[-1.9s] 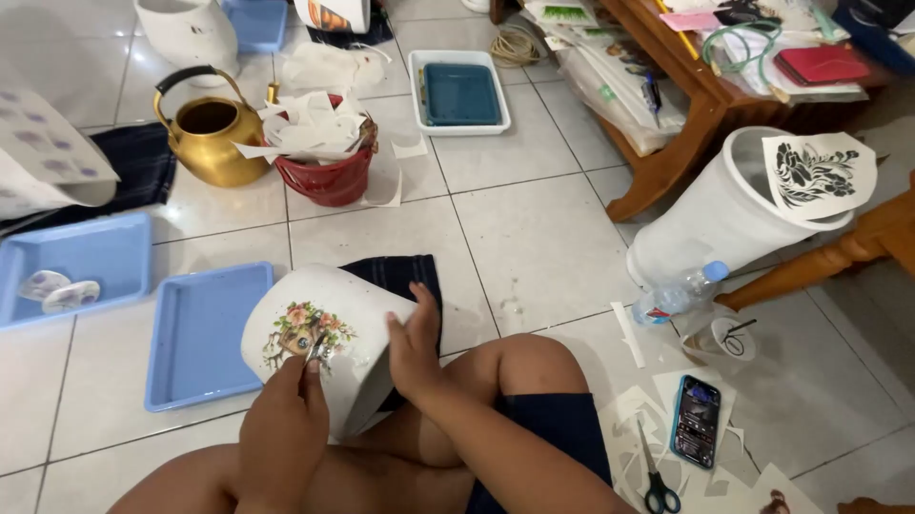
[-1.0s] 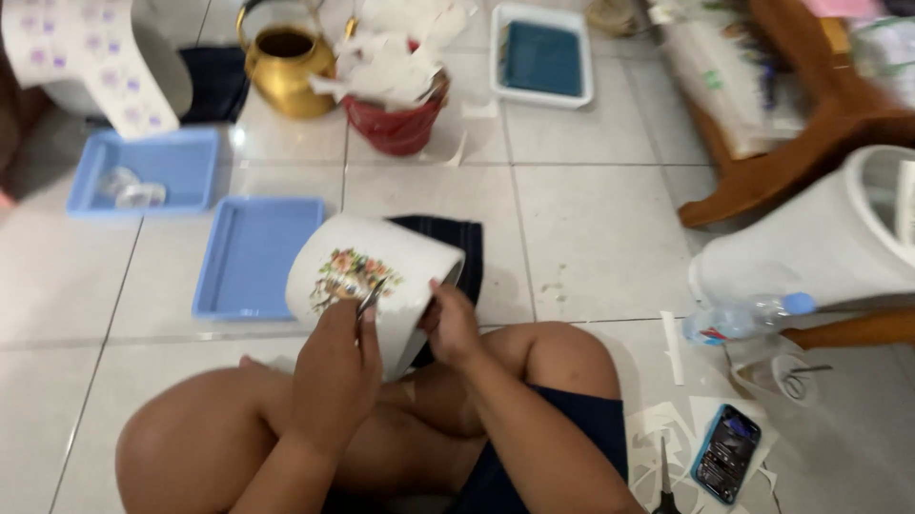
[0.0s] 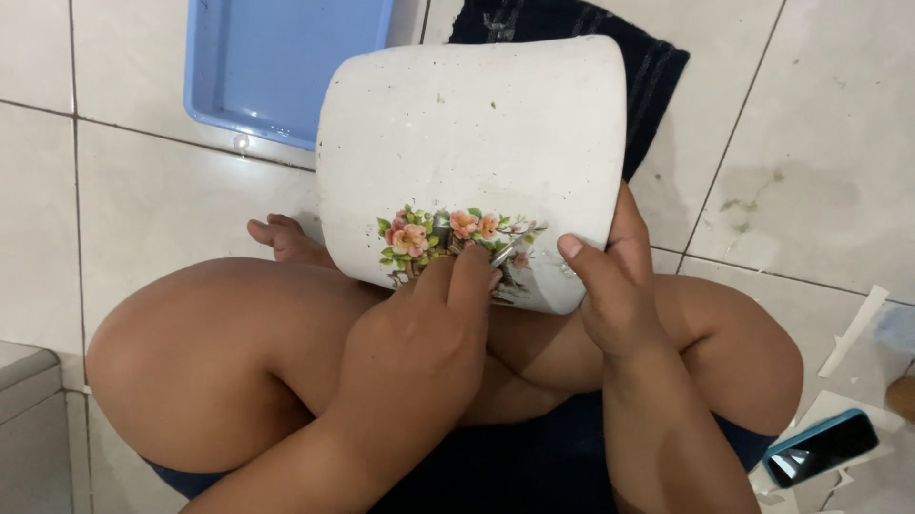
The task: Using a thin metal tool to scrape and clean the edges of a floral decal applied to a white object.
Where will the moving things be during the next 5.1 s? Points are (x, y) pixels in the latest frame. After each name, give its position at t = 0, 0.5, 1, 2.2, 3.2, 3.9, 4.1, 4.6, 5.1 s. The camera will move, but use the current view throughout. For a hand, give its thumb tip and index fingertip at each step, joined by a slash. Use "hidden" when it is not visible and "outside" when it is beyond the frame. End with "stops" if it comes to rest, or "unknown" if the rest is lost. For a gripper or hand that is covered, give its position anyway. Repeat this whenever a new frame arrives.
thin metal craft knife: (500, 257) (514, 263) (520, 262) (520, 274) (522, 261) stops
left hand: (473, 285)/(474, 256) (480, 295)/(485, 289) (474, 293)/(486, 296) (482, 304)/(484, 325) (473, 299)/(484, 279) (466, 299)/(479, 284) (469, 302)/(481, 296) (475, 298)/(484, 296) (475, 295)/(484, 303)

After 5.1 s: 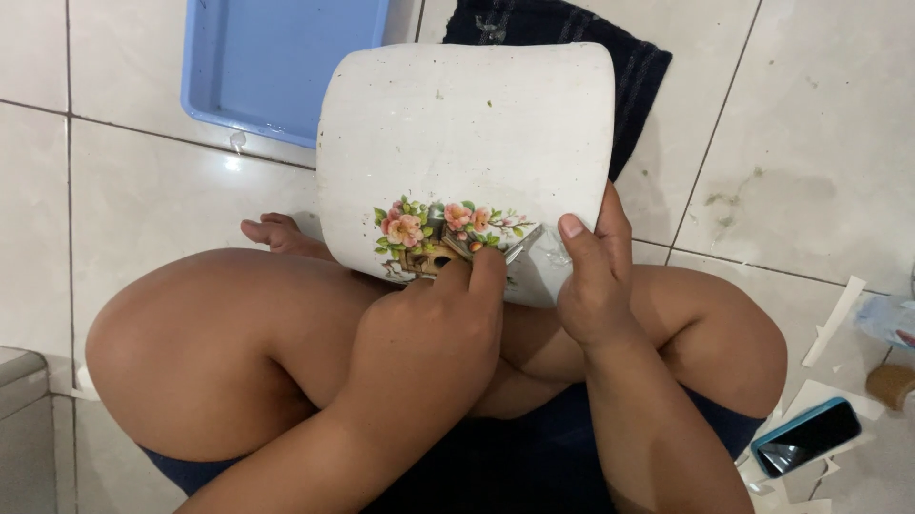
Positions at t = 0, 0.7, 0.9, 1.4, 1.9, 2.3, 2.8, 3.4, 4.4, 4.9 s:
white pot with floral birdhouse decal: (466, 170) (468, 167) (469, 168) (470, 169) (465, 168) (467, 168) (451, 158) (476, 136) stops
thin metal craft knife: (513, 253) (512, 252) (514, 251) (517, 256) (518, 254) (518, 258) (561, 268) (499, 259) (512, 252) (486, 281)
left hand: (471, 283)/(480, 290) (473, 283)/(477, 297) (472, 281)/(481, 293) (480, 279)/(483, 300) (471, 287)/(481, 294) (479, 287)/(482, 301) (528, 272)/(562, 235) (518, 265)/(524, 220) (525, 271)/(516, 244) (499, 320)/(496, 298)
right hand: (568, 217)/(561, 167) (554, 226)/(567, 172) (561, 227)/(565, 167) (562, 226)/(567, 163) (561, 228)/(561, 169) (581, 217)/(566, 159) (642, 200)/(564, 130) (555, 306)/(545, 261) (536, 249)/(531, 240) (497, 279)/(503, 281)

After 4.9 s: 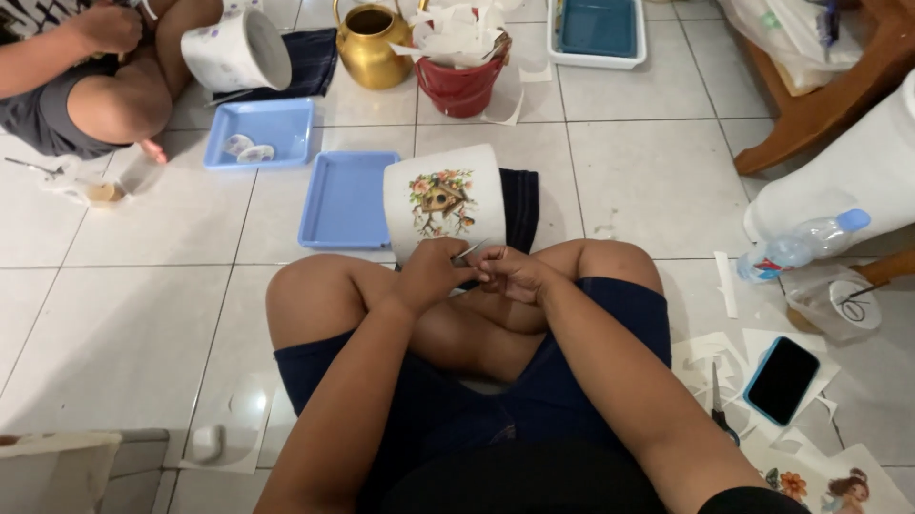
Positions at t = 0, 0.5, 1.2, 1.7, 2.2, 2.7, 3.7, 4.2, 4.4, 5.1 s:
white pot with floral birdhouse decal: (445, 201) (445, 201) (445, 201) (452, 209) (451, 209) (443, 211) (459, 216) (449, 211) stops
thin metal craft knife: (465, 253) (478, 255) (458, 231) (366, 203) (350, 200) (342, 211) (247, 149) (241, 192) (252, 176) (295, 110)
left hand: (478, 274)/(473, 265) (483, 259)/(483, 253) (475, 230)/(474, 229) (410, 192)/(407, 201) (387, 191)/(387, 193) (381, 199)/(385, 199) (222, 114)/(212, 126) (215, 160)/(217, 158) unknown
right hand: (474, 266)/(478, 266) (489, 251)/(491, 257) (528, 206)/(499, 245) (471, 204)/(499, 179) (483, 195)/(496, 183) (486, 194)/(490, 190) (575, 119)/(568, 125) (503, 136)/(497, 144) (495, 149)/(492, 151) (485, 174)/(490, 153)

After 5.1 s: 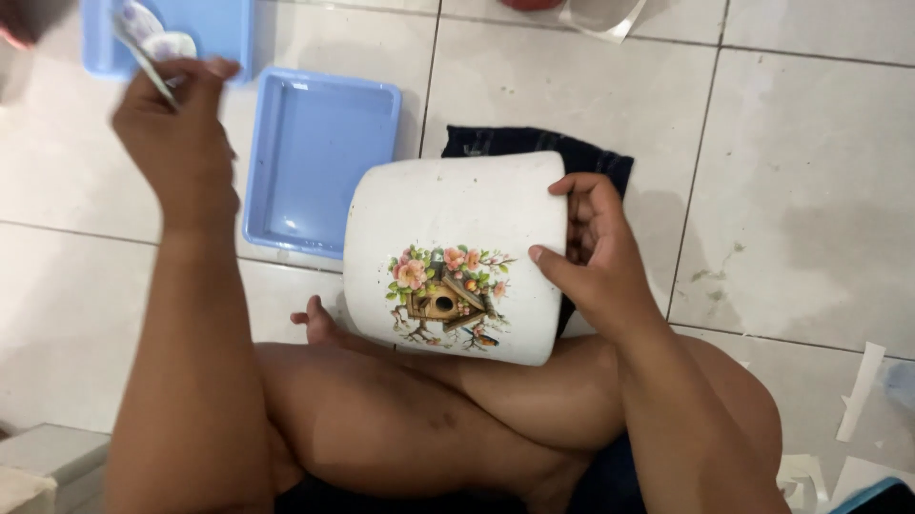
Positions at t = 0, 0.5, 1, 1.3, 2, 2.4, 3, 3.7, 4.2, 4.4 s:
white pot with floral birdhouse decal: (456, 256) (445, 256) (441, 261) (479, 249) (445, 229) (463, 226) (483, 239) (493, 234) (476, 238) (471, 234)
thin metal craft knife: (149, 66) (205, 93) (256, 117) (285, 131) (310, 126) (380, 132) (337, 191) (398, 254) (365, 311) (383, 309)
left hand: (220, 66)/(214, 73) outside (318, 144)/(324, 156) (312, 140)/(333, 153) (319, 133)/(353, 133) (391, 132)/(399, 167) (352, 197)/(297, 254) (385, 330)/(362, 308) (378, 322)/(352, 321) (376, 330)/(379, 310)
right hand: (537, 244)/(557, 195) (579, 171)/(519, 195) (513, 213)/(485, 216) (565, 257)/(538, 223) (392, 448)/(351, 428) (536, 166)/(514, 119) (556, 191)/(565, 163) (587, 172)/(586, 177) (514, 217)/(569, 122) (499, 251)/(556, 128)

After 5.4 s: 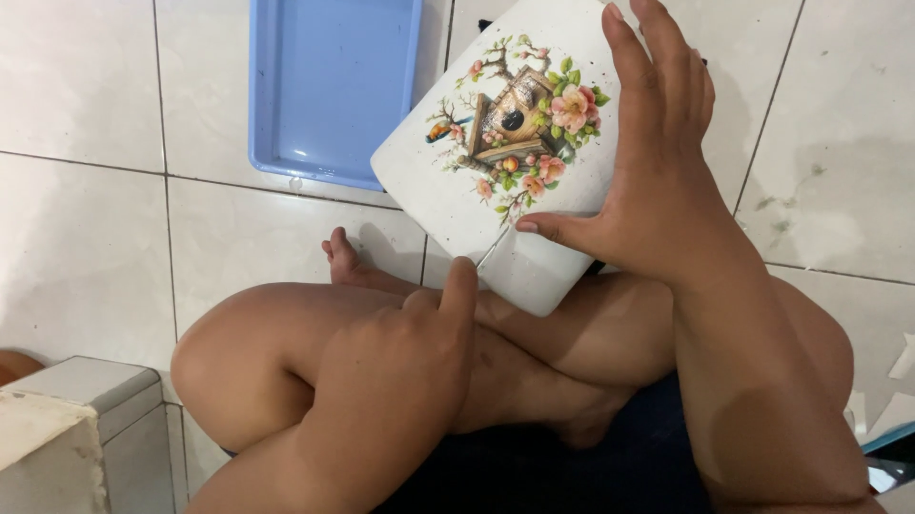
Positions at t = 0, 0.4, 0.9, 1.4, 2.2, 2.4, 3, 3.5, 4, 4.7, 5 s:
thin metal craft knife: (486, 254) (484, 256) (484, 254) (480, 256) (476, 262) (469, 261) (483, 258) (482, 241) (494, 243) (504, 256) (506, 255)
left hand: (434, 324)/(453, 281) (434, 320)/(451, 287) (431, 321)/(449, 287) (423, 322)/(444, 277) (406, 325)/(440, 273) (396, 318)/(424, 290) (439, 307)/(444, 307) (416, 262)/(464, 225) (444, 276)/(472, 246) (474, 302)/(476, 314) (478, 300)/(478, 312)
right hand: (511, 226)/(612, 21) (515, 229)/(619, 22) (511, 228)/(619, 22) (508, 228)/(619, 24) (511, 226)/(621, 27) (512, 227)/(621, 26) (515, 231)/(617, 27) (535, 227)/(632, 16) (528, 227)/(615, 20) stops

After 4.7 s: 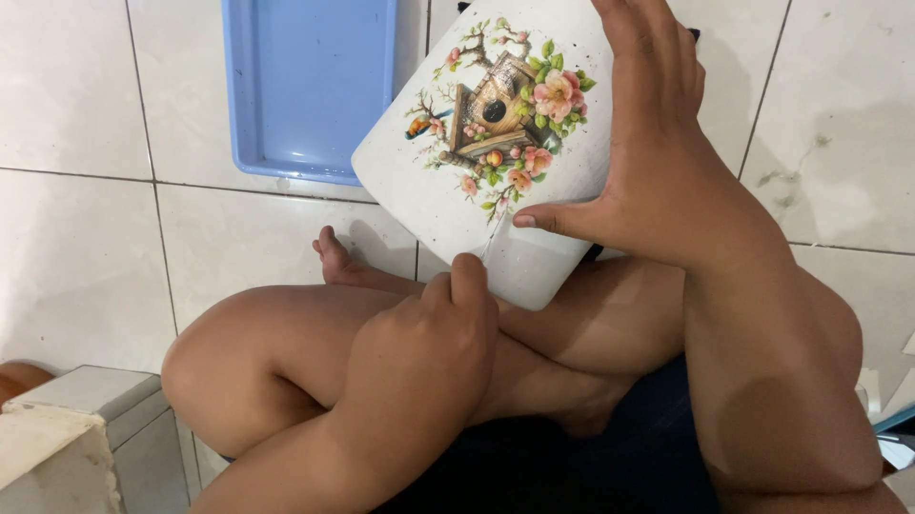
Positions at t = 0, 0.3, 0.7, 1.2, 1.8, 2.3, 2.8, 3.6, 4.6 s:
thin metal craft knife: (489, 248) (491, 247) (488, 248) (485, 250) (469, 249) (455, 235) (449, 230) (457, 243) (471, 233)
left hand: (460, 297)/(462, 310) (464, 295)/(464, 308) (453, 301)/(465, 310) (445, 309)/(455, 299) (413, 284)/(438, 260) (373, 259)/(423, 235) (350, 250)/(414, 231) (375, 246)/(428, 239) (405, 253)/(450, 218)

